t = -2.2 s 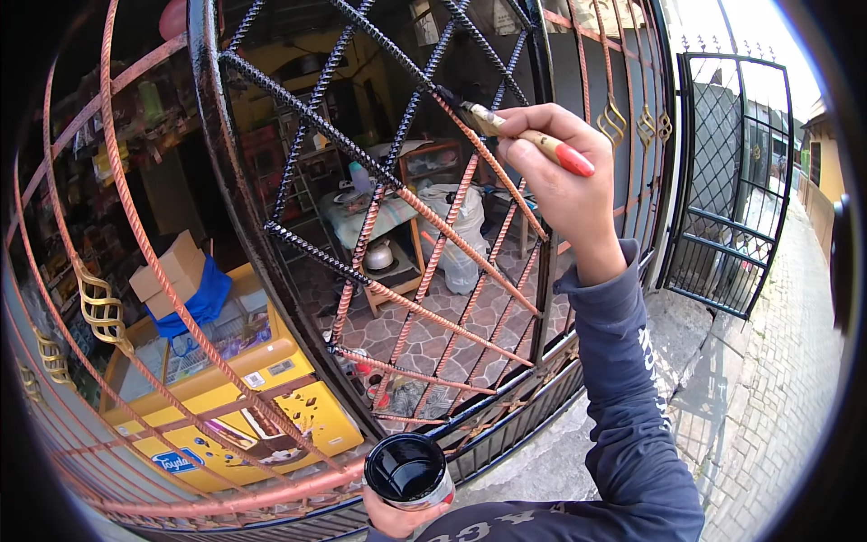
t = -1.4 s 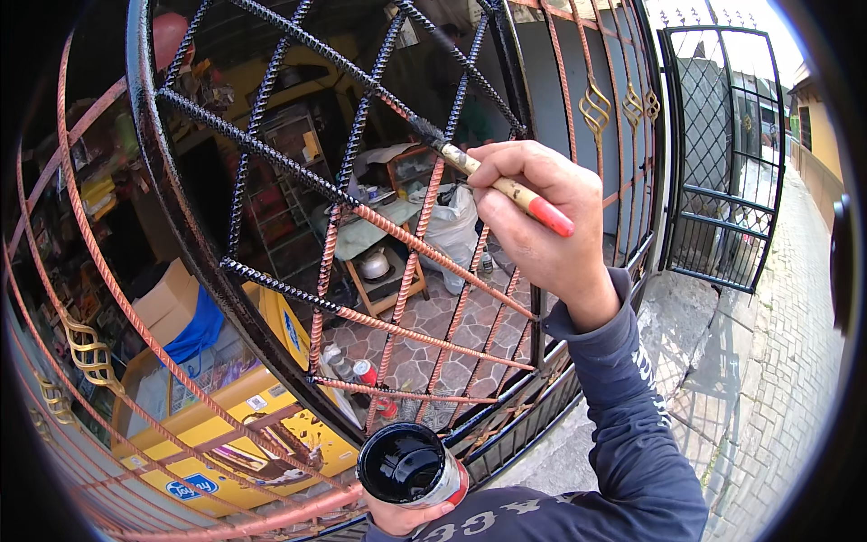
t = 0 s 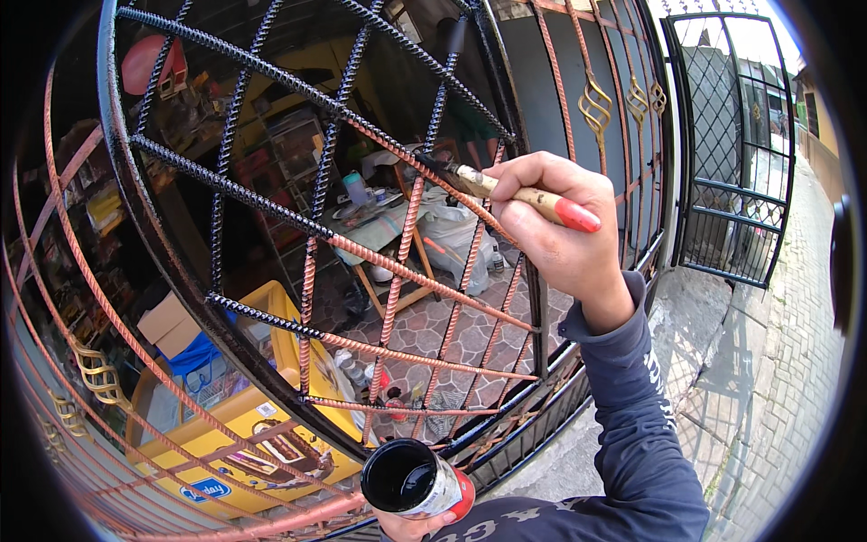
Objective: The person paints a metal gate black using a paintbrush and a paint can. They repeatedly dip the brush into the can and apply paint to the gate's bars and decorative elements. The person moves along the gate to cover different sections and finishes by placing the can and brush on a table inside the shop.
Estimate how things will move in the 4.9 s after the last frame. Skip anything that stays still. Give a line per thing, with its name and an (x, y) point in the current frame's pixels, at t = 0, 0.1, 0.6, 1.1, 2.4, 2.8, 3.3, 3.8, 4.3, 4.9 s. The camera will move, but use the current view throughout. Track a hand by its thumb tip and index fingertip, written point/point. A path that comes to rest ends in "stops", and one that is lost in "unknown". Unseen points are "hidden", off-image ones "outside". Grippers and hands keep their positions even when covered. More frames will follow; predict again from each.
wooden paintbrush with red tip: (504, 191) (509, 210) (502, 164) (502, 155) (473, 150) (460, 152) (439, 119) (450, 88) (464, 117) (445, 142)
open can of black paint: (413, 481) (414, 483) (416, 484) (412, 484) (407, 488) (403, 491) (409, 490) (407, 494) stops
left hand: (452, 509)/(419, 456) (452, 510)/(421, 457) (456, 515)/(414, 458) (455, 519)/(423, 459) (446, 524)/(424, 466) (441, 525)/(417, 469) (444, 520)/(422, 465) (442, 521)/(416, 471) (439, 526)/(416, 478) (436, 531)/(418, 478)
right hand: (512, 207)/(502, 194) (509, 221)/(499, 205) (518, 179)/(509, 168) (524, 151)/(515, 140) (477, 161)/(459, 149) (476, 158)/(461, 145) (444, 129)/(423, 120) (458, 114)/(440, 104) (480, 134)/(472, 121) (441, 170)/(432, 153)

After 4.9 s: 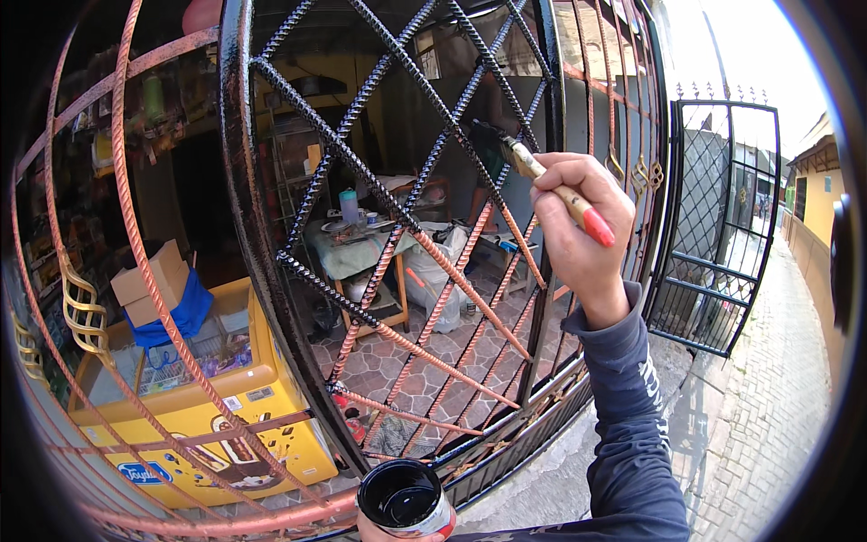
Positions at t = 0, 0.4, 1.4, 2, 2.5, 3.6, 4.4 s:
wooden paintbrush with red tip: (547, 180) (458, 234) (483, 207) (504, 212) (490, 221) (561, 263) (580, 236)
open can of black paint: (405, 500) (399, 509) (389, 511) (396, 509) (399, 513) (424, 499) (491, 468)
left hand: (442, 535)/(422, 483) outside/(406, 488) (428, 541)/(400, 494) (431, 538)/(401, 490) outside/(403, 492) (457, 526)/(421, 478) (532, 487)/(476, 450)
right hand: (536, 200)/(537, 186) (451, 238)/(454, 223) (475, 218)/(482, 207) (488, 230)/(494, 217) (485, 240)/(487, 228) (557, 268)/(561, 259) (576, 246)/(577, 239)

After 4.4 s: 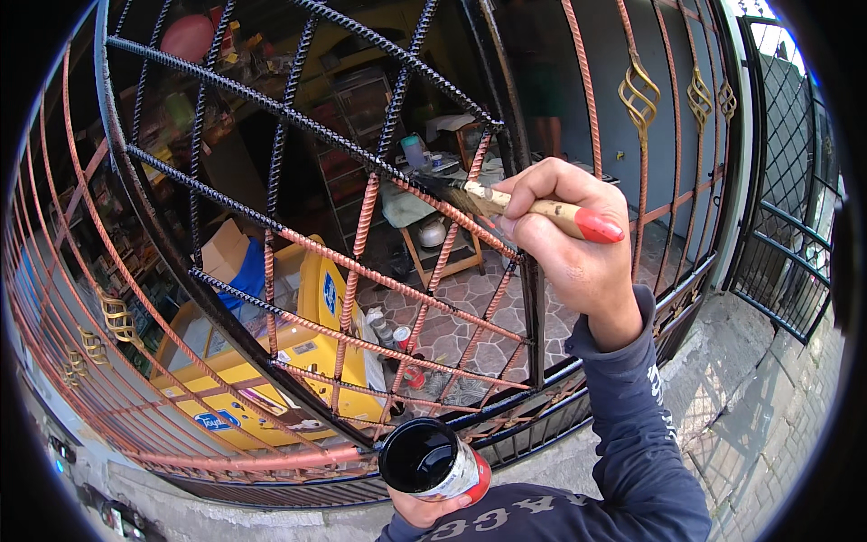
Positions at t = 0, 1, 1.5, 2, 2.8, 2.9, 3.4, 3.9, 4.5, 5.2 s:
wooden paintbrush with red tip: (515, 203) (545, 232) (540, 215) (547, 219) (550, 245) (537, 266) (532, 266) (536, 280) (563, 296) (556, 319)
open can of black paint: (432, 462) (438, 450) (439, 455) (460, 451) (467, 445) (468, 446) (465, 447) (448, 455) (461, 450) (471, 447)
left hand: (470, 497)/(425, 439) (472, 484)/(434, 430) (471, 489)/(435, 437) (499, 481)/(455, 431) (507, 476)/(464, 427) (507, 477)/(464, 428) (500, 484)/(464, 431) (481, 490)/(447, 436) (493, 487)/(456, 429) (508, 481)/(471, 430)
right hand: (510, 219)/(505, 209) (552, 253)/(548, 247) (543, 245)/(545, 235) (549, 242)/(549, 233) (552, 274)/(549, 264) (548, 282)/(547, 272) (545, 281)/(541, 272) (548, 299)/(546, 289) (559, 312)/(562, 302) (553, 343)/(558, 332)

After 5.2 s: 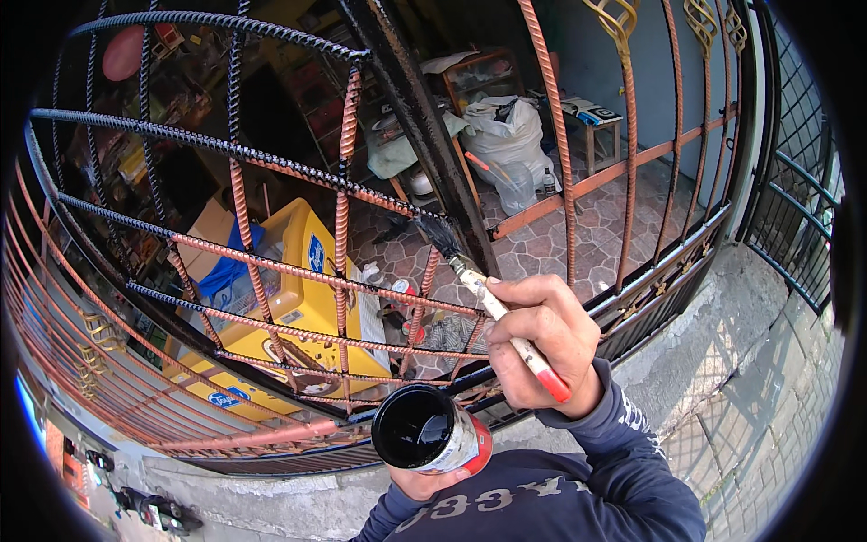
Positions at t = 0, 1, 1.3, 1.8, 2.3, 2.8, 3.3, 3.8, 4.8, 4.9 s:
wooden paintbrush with red tip: (493, 305) (520, 267) (519, 246) (466, 245) (405, 245) (406, 242) (438, 293) (424, 313) (412, 298) (397, 293)
open can of black paint: (428, 432) (427, 437) (421, 434) (405, 442) (391, 447) (375, 444) (369, 444) (360, 438) (342, 442) (343, 442)
left hand: (467, 472)/(429, 412) (468, 476)/(427, 412) (459, 482)/(414, 407) (430, 494)/(403, 412) (407, 500)/(395, 426) (386, 497)/(379, 426) (379, 497)/(380, 431) (377, 485)/(367, 419) (357, 486)/(349, 422) (359, 486)/(349, 422)
right hand: (491, 335)/(491, 326) (524, 306)/(513, 301) (532, 286)/(514, 289) (502, 280)/(468, 280) (440, 284)/(413, 288) (434, 264)/(408, 263) (444, 308)/(427, 309) (410, 330)/(396, 332) (407, 317)/(391, 317) (403, 318)/(387, 319)

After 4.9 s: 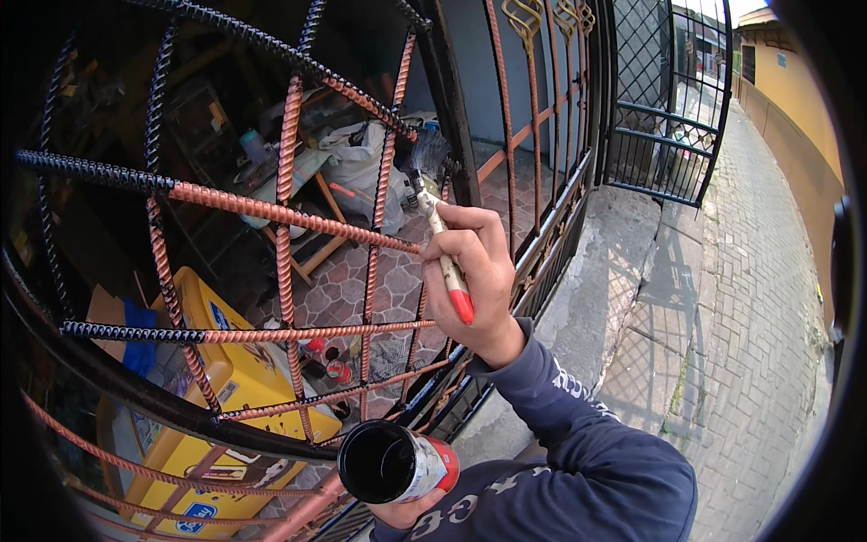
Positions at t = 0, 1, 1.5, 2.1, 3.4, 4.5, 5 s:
wooden paintbrush with red tip: (439, 228) (429, 228) (427, 231) (459, 241) (393, 208) (411, 197) (378, 201)
right hand: (443, 257)/(444, 250) (418, 262)/(420, 258) (426, 264)/(429, 257) (452, 262)/(455, 255) (390, 245)/(390, 236) (380, 229)/(381, 217) (355, 229)/(352, 225)

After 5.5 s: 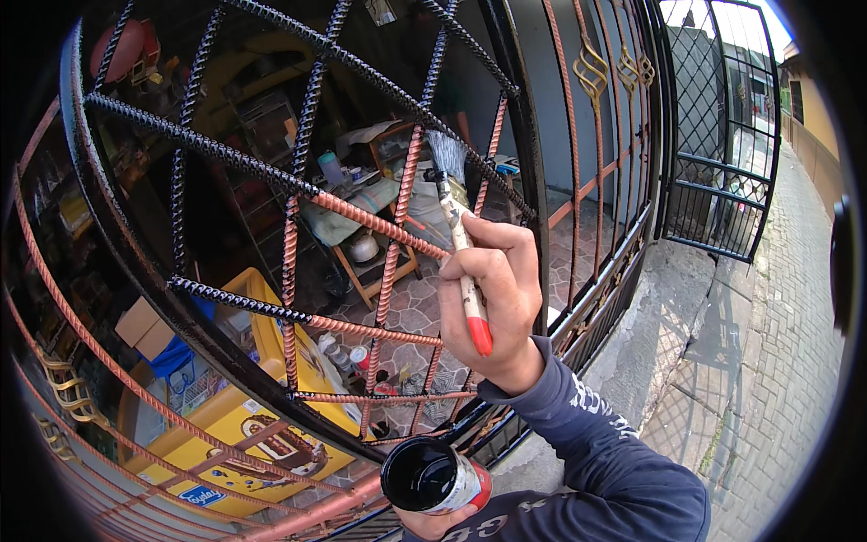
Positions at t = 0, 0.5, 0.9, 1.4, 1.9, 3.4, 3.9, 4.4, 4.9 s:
wooden paintbrush with red tip: (461, 241) (542, 189) (551, 194) (563, 163) (561, 363) (642, 477) (614, 529) (657, 447) (719, 442)
open can of black paint: (432, 477) (433, 476) (436, 477) (439, 476) (453, 473) outside outside outside (625, 501)
left hand: (472, 504)/(437, 451) (473, 503)/(429, 451) (480, 507)/(435, 454) (486, 505)/(437, 452) (478, 498)/(443, 453) outside outside outside (642, 508)/(589, 518)
right hand: (441, 264)/(442, 257) (522, 223)/(526, 214) (542, 204)/(548, 200) (584, 170)/(586, 162) (585, 362)/(586, 353) (651, 476)/(654, 466) (624, 524)/(626, 515) (667, 440)/(667, 426) (727, 440)/(728, 414)

